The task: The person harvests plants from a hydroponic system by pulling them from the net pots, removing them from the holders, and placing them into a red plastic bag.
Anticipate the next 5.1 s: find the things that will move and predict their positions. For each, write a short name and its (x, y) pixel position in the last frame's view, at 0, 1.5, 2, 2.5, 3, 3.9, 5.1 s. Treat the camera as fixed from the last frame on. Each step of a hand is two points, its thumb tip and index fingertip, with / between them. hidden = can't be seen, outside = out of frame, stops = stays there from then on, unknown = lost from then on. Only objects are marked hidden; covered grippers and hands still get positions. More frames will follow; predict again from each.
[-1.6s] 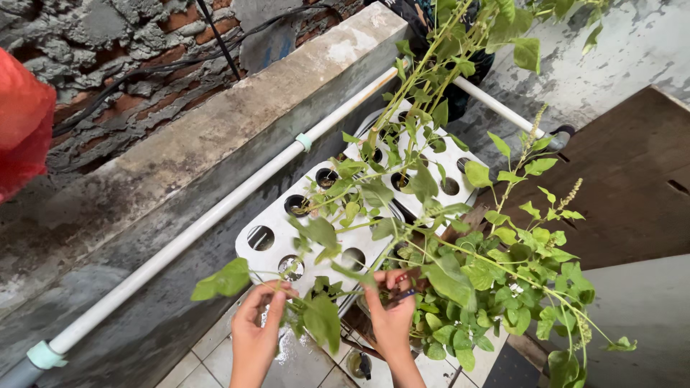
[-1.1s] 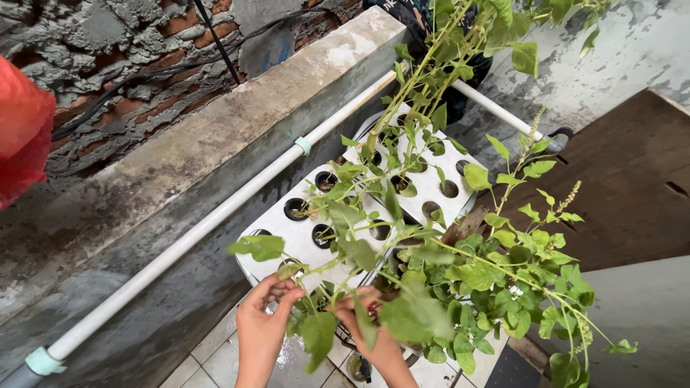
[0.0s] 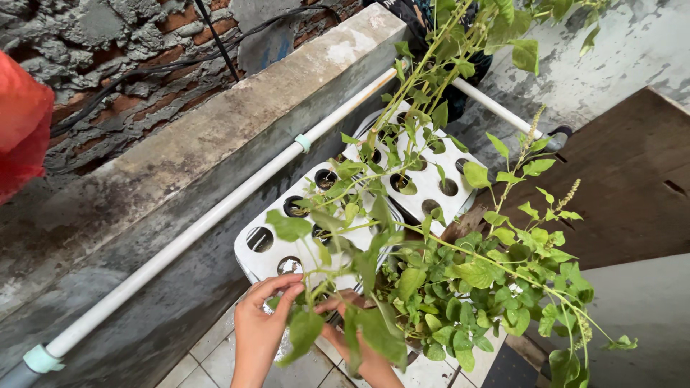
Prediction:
small red-handled snips: hidden (367, 318) (375, 339) (336, 309) (329, 286) (324, 269) (326, 272)
leafy spinach plant: (319, 274) (333, 252) (314, 291) (305, 275) (297, 277) (297, 274) (293, 240)
left hand: (298, 289)/(297, 280) (277, 302)/(269, 284) (311, 342)/(293, 286) (304, 317)/(290, 290) (304, 315)/(287, 290) (307, 313)/(287, 282) (278, 351)/(251, 337)
right hand: (313, 330)/(322, 314) (340, 307)/(357, 311) (344, 322)/(347, 325) (324, 312)/(342, 291) (325, 310)/(335, 300) (326, 281)/(339, 276) (330, 306)/(327, 299)

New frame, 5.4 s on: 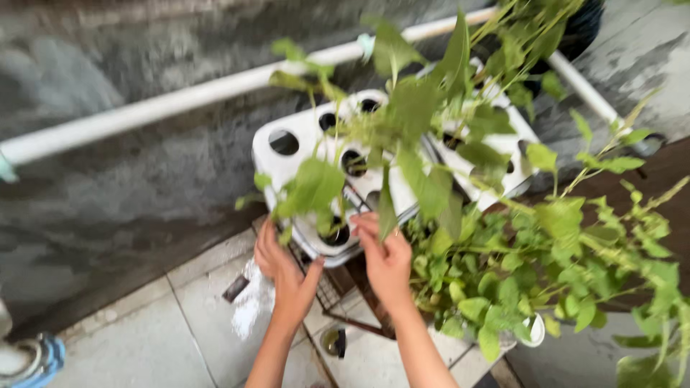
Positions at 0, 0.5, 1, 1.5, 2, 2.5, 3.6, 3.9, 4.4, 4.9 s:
black plastic net pot: hidden hidden (314, 250) (286, 246) (213, 300) (319, 366) (542, 115) outside outside outside
green felt wick strip: hidden hidden hidden hidden (197, 289) (233, 338) (563, 130) outside outside outside
root plug with cut stem: hidden hidden hidden hidden (235, 291) hidden (672, 89) outside (670, 5) (631, 5)
left hand: (322, 257)/(274, 219) (277, 304)/(243, 276) (253, 298)/(237, 280) (245, 280)/(239, 268) (190, 302)/(191, 268) (270, 382)/(241, 296) (511, 176)/(450, 124) (421, 73)/(359, 36) outside outside
right hand: (361, 232)/(355, 220) (321, 312)/(321, 307) (318, 270)/(308, 249) (280, 251)/(293, 235) (217, 313)/(241, 275) (408, 386)/(351, 285) outside outside outside (677, 5)/(668, 3)

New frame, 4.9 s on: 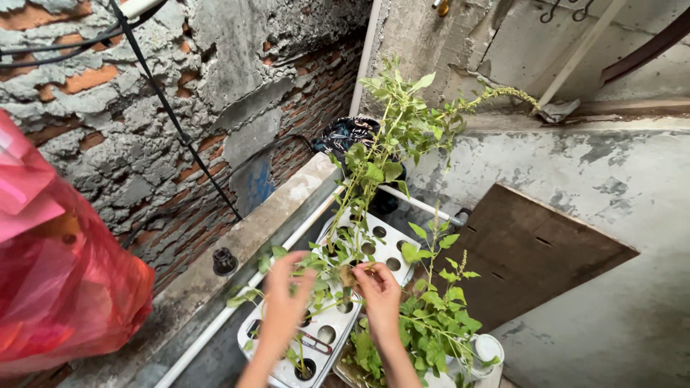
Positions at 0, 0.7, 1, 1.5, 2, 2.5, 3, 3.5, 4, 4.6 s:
green felt wick strip: (335, 293) (326, 315) (322, 326) (319, 291) (330, 296) (359, 281) (343, 318) (328, 325) (349, 304) (350, 284)
root plug with cut stem: (348, 276) (368, 274) (322, 300) (309, 274) (312, 279) (319, 284) (318, 286) (327, 287) (305, 289) (297, 301)
left hand: (312, 273)/(302, 256) (363, 291)/(359, 296) (316, 301)/(335, 288) (312, 277)/(314, 258) (321, 284)/(316, 269) (313, 289)/(311, 273) (310, 292)/(315, 279) (321, 304)/(314, 293) (296, 304)/(295, 290) (292, 317)/(287, 291)
right hand: (359, 272)/(359, 269) (378, 259)/(377, 262) (413, 225)/(411, 225) (338, 276)/(329, 264) (339, 284)/(335, 276) (368, 265)/(366, 257) (350, 303)/(349, 301) (333, 305)/(331, 293) (356, 285)/(350, 283) (358, 271)/(356, 254)

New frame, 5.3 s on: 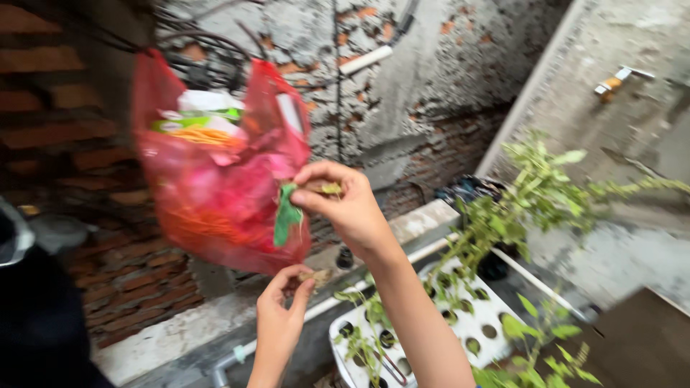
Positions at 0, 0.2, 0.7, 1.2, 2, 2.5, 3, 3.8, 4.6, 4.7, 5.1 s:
green felt wick strip: (286, 213) (290, 200) (377, 291) (418, 308) (342, 283) (334, 276) (316, 285) (319, 271) stops
root plug with cut stem: (317, 277) (283, 268) (375, 273) (418, 282) hidden hidden hidden (220, 124) hidden hidden hidden
left hand: (311, 281)/(309, 274) (280, 275)/(280, 270) (370, 281)/(369, 272) (403, 284)/(408, 283) (328, 272)/(331, 272) (318, 267)/(323, 266) (316, 271)/(310, 275) (323, 278)/(321, 276) (357, 334)/(340, 338) (358, 333)/(346, 337) (375, 344)/(377, 342)
right hand: (296, 196)/(295, 179) (300, 193)/(295, 176) (386, 278)/(381, 269) (430, 302)/(427, 296) (211, 102)/(204, 86) (217, 92)/(216, 86) (217, 104)/(207, 91) (368, 275)/(364, 269) (415, 360)/(416, 350) (407, 360)/(409, 350) (399, 370)/(397, 362)

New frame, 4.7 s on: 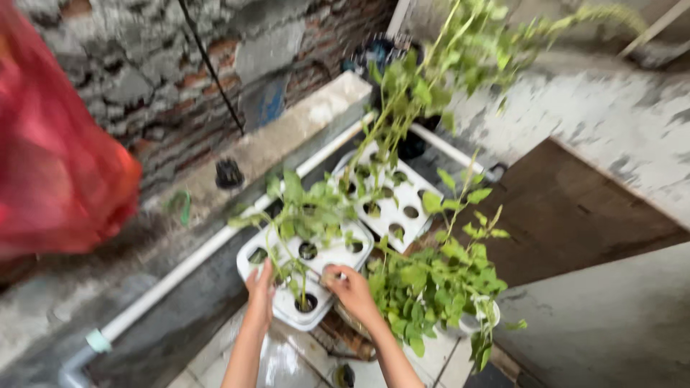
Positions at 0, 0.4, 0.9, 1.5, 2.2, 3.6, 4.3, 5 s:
leafy spinach plant: (286, 239) (286, 239) (298, 263) (293, 284) (294, 290) (299, 280) (300, 295) (298, 293)
left hand: (266, 267)/(256, 272) (283, 279)/(288, 272) (309, 293)/(298, 282) (308, 318)/(307, 307) (312, 317)/(305, 314) (268, 334)/(260, 326) (293, 319)/(285, 309) (296, 311)/(287, 303)
right hand: (326, 280)/(327, 269) (319, 292)/(316, 285) (323, 305)/(320, 296) (319, 303)/(318, 297) (319, 296)/(314, 285) (325, 307)/(311, 302) (329, 307)/(318, 294) (309, 306)/(307, 296)

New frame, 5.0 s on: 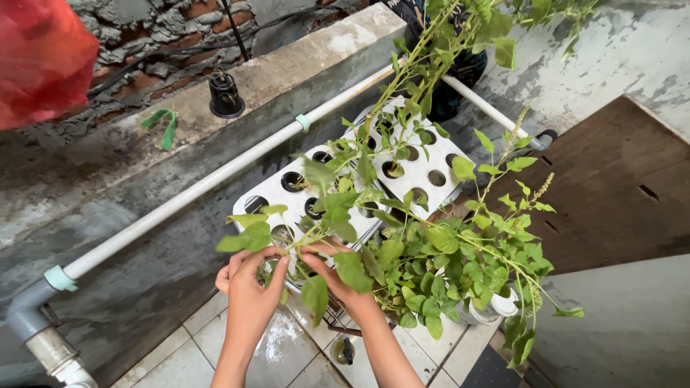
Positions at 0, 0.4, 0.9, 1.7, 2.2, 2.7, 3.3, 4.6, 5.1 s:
leafy spinach plant: (294, 244) (288, 247) (302, 245) (276, 249) (275, 252) (272, 254) (272, 254) (270, 256) (266, 241)
left hand: (289, 264)/(280, 254) (272, 267)/(265, 255) (277, 282)/(262, 261) (290, 271)/(267, 244) (286, 268)/(278, 255) (286, 268)/(279, 259) (293, 267)/(287, 258) (299, 269)/(278, 246) (259, 272)/(258, 252)
right hand: (305, 260)/(305, 249) (318, 255)/(323, 243) (335, 256)/(331, 243) (306, 268)/(302, 253) (333, 264)/(327, 243) (328, 279)/(311, 262) (319, 276)/(308, 252) (330, 272)/(312, 246) (318, 250)/(301, 236)

